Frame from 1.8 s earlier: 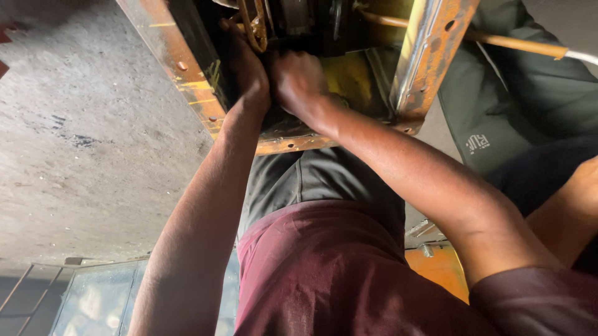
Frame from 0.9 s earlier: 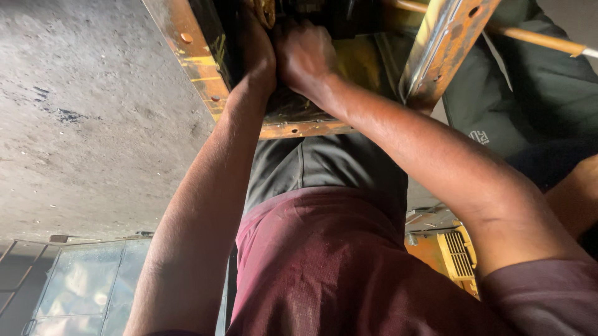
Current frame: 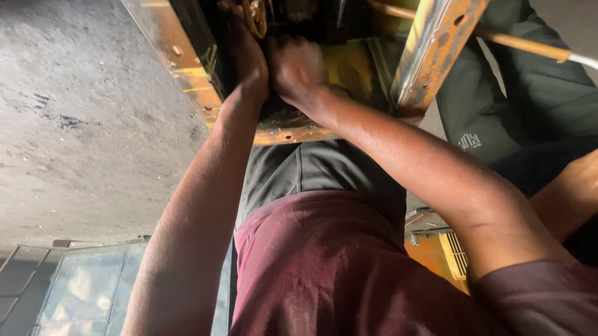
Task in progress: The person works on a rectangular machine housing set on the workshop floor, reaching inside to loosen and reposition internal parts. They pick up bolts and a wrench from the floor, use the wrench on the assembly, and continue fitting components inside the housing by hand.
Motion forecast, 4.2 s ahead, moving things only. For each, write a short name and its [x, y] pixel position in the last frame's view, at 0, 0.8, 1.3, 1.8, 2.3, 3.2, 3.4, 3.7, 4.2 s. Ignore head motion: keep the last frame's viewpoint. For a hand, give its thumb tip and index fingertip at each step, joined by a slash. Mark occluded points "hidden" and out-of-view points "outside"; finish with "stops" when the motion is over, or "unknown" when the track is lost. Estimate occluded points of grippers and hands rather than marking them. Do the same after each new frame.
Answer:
left hand: [230, 13]/[244, 10] [231, 17]/[244, 15] [233, 21]/[240, 19] [236, 20]/[243, 18] [268, 78]/[258, 65] [294, 132]/[281, 101] [293, 129]/[281, 101] [290, 126]/[280, 98] [170, 109]/[147, 92]
right hand: [273, 57]/[275, 48] [273, 57]/[273, 47] [276, 53]/[276, 44] [274, 54]/[275, 49] [281, 102]/[280, 89] [287, 127]/[299, 111] [286, 133]/[297, 102] [284, 134]/[295, 101] [313, 95]/[303, 91]

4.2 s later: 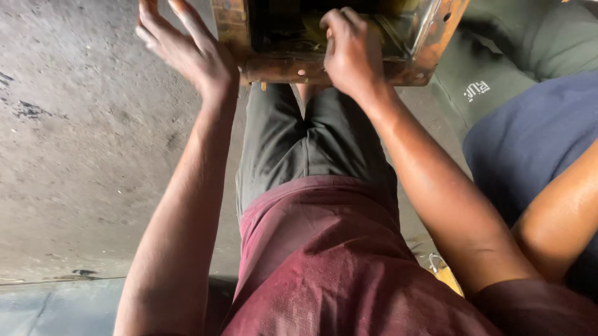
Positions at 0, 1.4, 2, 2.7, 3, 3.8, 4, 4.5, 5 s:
left hand: [185, 7]/outside outside outside/[193, 5] unknown
right hand: [333, 30]/[325, 22] [335, 33]/[331, 30] [324, 28]/[319, 14] [312, 31]/[313, 21] [312, 26]/[304, 13] [316, 36]/[301, 6] [318, 35]/[302, 0] [313, 37]/[303, 12] [310, 35]/[298, 1]

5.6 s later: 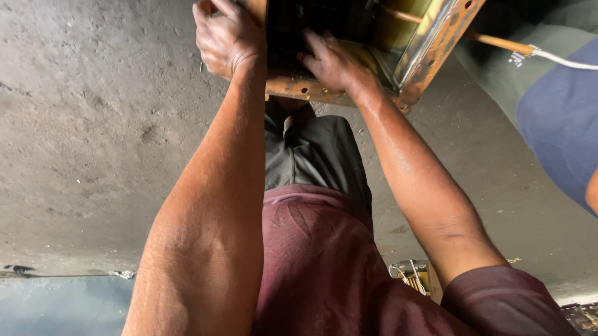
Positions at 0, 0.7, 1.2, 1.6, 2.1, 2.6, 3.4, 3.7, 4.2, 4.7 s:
right hand: [302, 56]/[305, 30] [305, 51]/[308, 29] [350, 41]/[351, 36] [368, 47]/[374, 47] [366, 46]/[374, 52] [369, 46]/[374, 50] [369, 46]/[375, 52] [369, 47]/[375, 52] [369, 46]/[377, 54] [360, 51]/[346, 39]

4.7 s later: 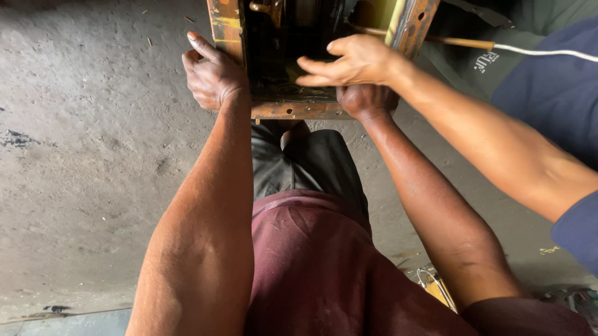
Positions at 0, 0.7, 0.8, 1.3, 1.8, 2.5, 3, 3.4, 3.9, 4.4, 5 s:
left hand: [191, 33]/[205, 52] [193, 33]/[206, 53] [193, 34]/[206, 54] [193, 33]/[206, 53] [192, 34]/[204, 52] [193, 35]/[204, 52] [194, 36]/[206, 55] [193, 36]/[205, 54] [194, 35]/[206, 54] [189, 39]/[194, 37] [265, 39]/[269, 42]
right hand: [334, 71]/[320, 62] [316, 58]/[301, 66] [317, 58]/[302, 68] [340, 67]/[348, 73] [352, 67]/[348, 58] [349, 70]/[347, 60] [344, 67]/[346, 66] [351, 72]/[346, 62] [344, 68]/[346, 65] [338, 65]/[344, 67] [278, 55]/[283, 66]

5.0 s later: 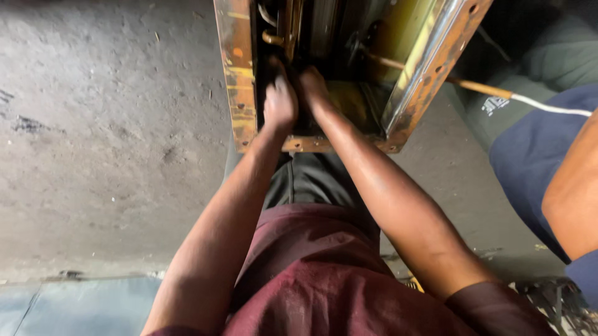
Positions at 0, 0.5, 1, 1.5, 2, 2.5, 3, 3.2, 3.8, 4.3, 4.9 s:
left hand: [277, 66]/[280, 63] [269, 36]/[270, 37] [267, 39]/[274, 50] [269, 42]/[267, 47] [268, 38]/[265, 40] [269, 38]/[266, 39] [270, 36]/[273, 40] [271, 44]/[266, 44] [268, 39]/[259, 34] [261, 44]/[258, 48] [261, 35]/[262, 36]
right hand: [289, 71]/[294, 81] [285, 67]/[291, 76] [289, 66]/[290, 74] [306, 74]/[306, 74] [306, 77]/[304, 78] [306, 74]/[306, 74] [300, 70]/[306, 64] [308, 68]/[313, 66] [312, 76]/[315, 66] [311, 76]/[312, 69] [309, 70]/[313, 67]

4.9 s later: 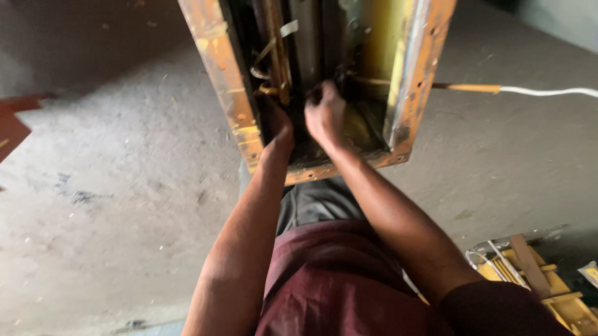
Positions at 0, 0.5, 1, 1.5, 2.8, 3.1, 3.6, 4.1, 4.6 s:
left hand: [259, 87]/[260, 85] [256, 88]/[260, 90] [259, 88]/[264, 84] [257, 90]/[258, 90] [257, 91]/[255, 94] [258, 90]/[262, 88] [256, 86]/[276, 84] [253, 87]/[270, 84] [251, 86]/[268, 84]
right hand: [307, 104]/[310, 100] [302, 101]/[307, 95] [304, 115]/[294, 103] [304, 115]/[301, 101] [307, 117]/[307, 108] [315, 80]/[317, 67] [312, 88]/[314, 75] [298, 153]/[308, 138] [306, 169]/[317, 151]

